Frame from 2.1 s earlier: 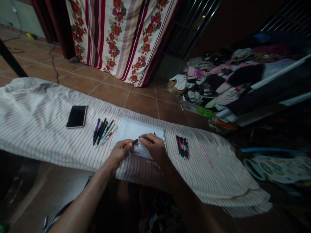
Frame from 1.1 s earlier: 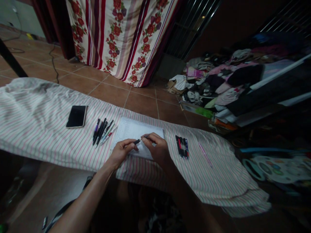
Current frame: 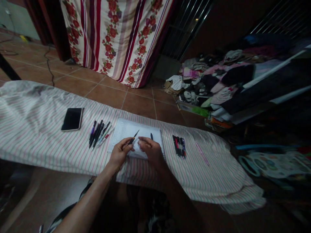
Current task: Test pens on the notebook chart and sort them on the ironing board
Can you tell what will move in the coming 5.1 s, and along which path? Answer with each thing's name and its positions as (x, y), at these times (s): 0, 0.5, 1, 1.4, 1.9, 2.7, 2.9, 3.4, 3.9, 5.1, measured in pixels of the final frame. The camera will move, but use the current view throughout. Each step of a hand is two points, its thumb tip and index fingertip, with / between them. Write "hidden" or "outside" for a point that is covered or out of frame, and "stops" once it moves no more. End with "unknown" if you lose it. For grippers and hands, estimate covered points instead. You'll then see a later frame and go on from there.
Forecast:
black pen with thick barrel: (129, 143) (130, 142) (134, 144) (145, 176) outside hidden hidden hidden hidden hidden
black pen grip section: (152, 137) (152, 136) (154, 141) (182, 161) hidden hidden hidden hidden hidden hidden
thin pen refill: (136, 134) (136, 135) (139, 137) (153, 163) outside hidden hidden hidden hidden hidden
left hand: (134, 145)/(134, 140) (134, 144)/(134, 140) (137, 147)/(136, 143) (153, 184)/(149, 174) unknown
right hand: (140, 142)/(138, 139) (150, 138)/(152, 138) (153, 139)/(152, 141) (180, 156)/(176, 155) unknown

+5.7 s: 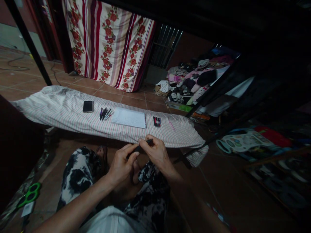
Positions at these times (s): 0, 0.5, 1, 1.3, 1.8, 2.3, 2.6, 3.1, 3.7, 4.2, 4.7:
black pen with thick barrel: (138, 148) (136, 145) (139, 149) (142, 146) (141, 140) (139, 135) (138, 136) (136, 132) (137, 134) (136, 137) (138, 137)
black pen grip section: (148, 142) (141, 139) (146, 140) (149, 140) hidden hidden hidden (141, 128) (142, 129) (142, 132) (143, 131)
left hand: (139, 153)/(143, 145) (136, 152)/(136, 143) (138, 153)/(140, 143) (139, 150)/(142, 146) (140, 144)/(141, 140) (139, 139)/(140, 136) (136, 139)/(137, 137) (136, 137)/(135, 136) (136, 138)/(136, 137) (136, 140)/(136, 139) (138, 140)/(138, 141)
right hand: (140, 140)/(147, 149) (144, 146)/(141, 133) (144, 144)/(147, 146) (144, 144)/(141, 133) (146, 134)/(148, 140) (145, 132)/(143, 132) (142, 134)/(140, 133) (142, 129)/(142, 121) (140, 131)/(139, 133) (138, 132)/(142, 138) (141, 132)/(140, 132)

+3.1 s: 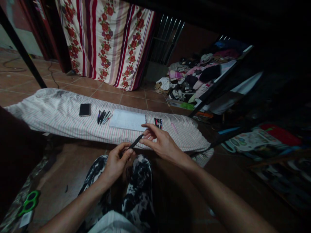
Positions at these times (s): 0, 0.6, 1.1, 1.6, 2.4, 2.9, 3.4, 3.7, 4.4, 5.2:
black pen with thick barrel: (135, 143) (135, 146) (134, 149) (136, 149) (135, 146) (133, 152) (129, 143) (129, 142) (132, 143) (148, 116)
black pen grip section: (140, 137) (141, 140) (141, 142) (142, 142) (140, 140) (132, 137) (125, 132) (124, 132) (125, 132) (141, 112)
left hand: (134, 149)/(134, 147) (134, 151)/(135, 148) (134, 153)/(135, 150) (137, 153)/(136, 153) (136, 152)/(135, 150) (134, 147)/(135, 148) (129, 141)/(130, 138) (129, 141)/(130, 139) (133, 141)/(132, 140) (136, 123)/(137, 122)
right hand: (141, 140)/(140, 131) (138, 143)/(138, 144) (136, 143)/(141, 150) (140, 144)/(139, 142) (138, 142)/(136, 139) (137, 140)/(139, 130) (134, 159)/(132, 139) (135, 159)/(132, 140) (135, 165)/(137, 139) (146, 113)/(144, 114)

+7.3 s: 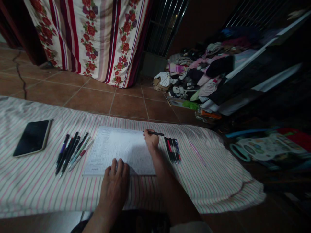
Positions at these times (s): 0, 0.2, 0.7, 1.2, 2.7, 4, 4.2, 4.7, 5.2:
black pen with thick barrel: hidden hidden (158, 134) (169, 131) (181, 151) stops
left hand: (123, 176)/(127, 166) (123, 176)/(127, 166) (123, 177)/(127, 166) (122, 175)/(127, 166) (119, 179)/(122, 172) (116, 176)/(119, 173) (111, 173)/(114, 171) (64, 164)/(67, 162) (60, 166)/(60, 167)

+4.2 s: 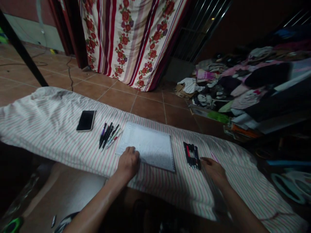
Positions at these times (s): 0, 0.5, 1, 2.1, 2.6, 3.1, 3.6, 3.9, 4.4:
slim black pen: (108, 137) (108, 137) (107, 135) (140, 143) (140, 156) (141, 160) (140, 159) stops
left hand: (136, 158)/(138, 158) (107, 142)/(107, 143) (104, 143)/(102, 145) (150, 151)/(148, 158) (149, 157)/(149, 151) (151, 157)/(150, 157) (150, 157)/(148, 157) (148, 156)/(147, 156) (147, 155)/(146, 155)
right hand: (202, 160)/(201, 159) (184, 152)/(182, 149) (171, 157)/(169, 154) (155, 151)/(153, 150) (158, 153)/(155, 152) (158, 150)/(155, 152) (157, 149)/(155, 153) (157, 150)/(155, 148) (156, 150)/(153, 146)

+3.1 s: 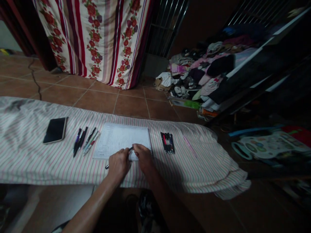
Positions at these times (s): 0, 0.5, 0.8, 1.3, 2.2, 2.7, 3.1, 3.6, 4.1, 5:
slim black pen: (120, 157) (119, 156) (118, 156) (117, 156) (115, 156) (113, 156) (114, 157) (115, 158) (109, 159) (114, 158)
small pen tip cone: hidden hidden (132, 145) (130, 145) (134, 141) (139, 139) (142, 138) stops
thin pen refill: hidden hidden hidden hidden (128, 144) (127, 143) (127, 143) (127, 147) (137, 139) (118, 134)
left hand: (128, 152)/(129, 152) (127, 152)/(127, 153) (126, 152)/(126, 152) (124, 151)/(125, 151) (124, 151)/(123, 151) (122, 151)/(122, 151) (122, 151)/(122, 151) (124, 153)/(124, 153) (119, 154)/(118, 154) (119, 154)/(119, 147)
right hand: (134, 144)/(133, 147) (133, 143)/(133, 148) (133, 145)/(132, 143) (131, 145)/(130, 142) (135, 144)/(135, 141) (142, 139)/(138, 133) (146, 134)/(145, 132) (133, 143)/(132, 148) (144, 133)/(145, 136) (134, 139)/(135, 141)

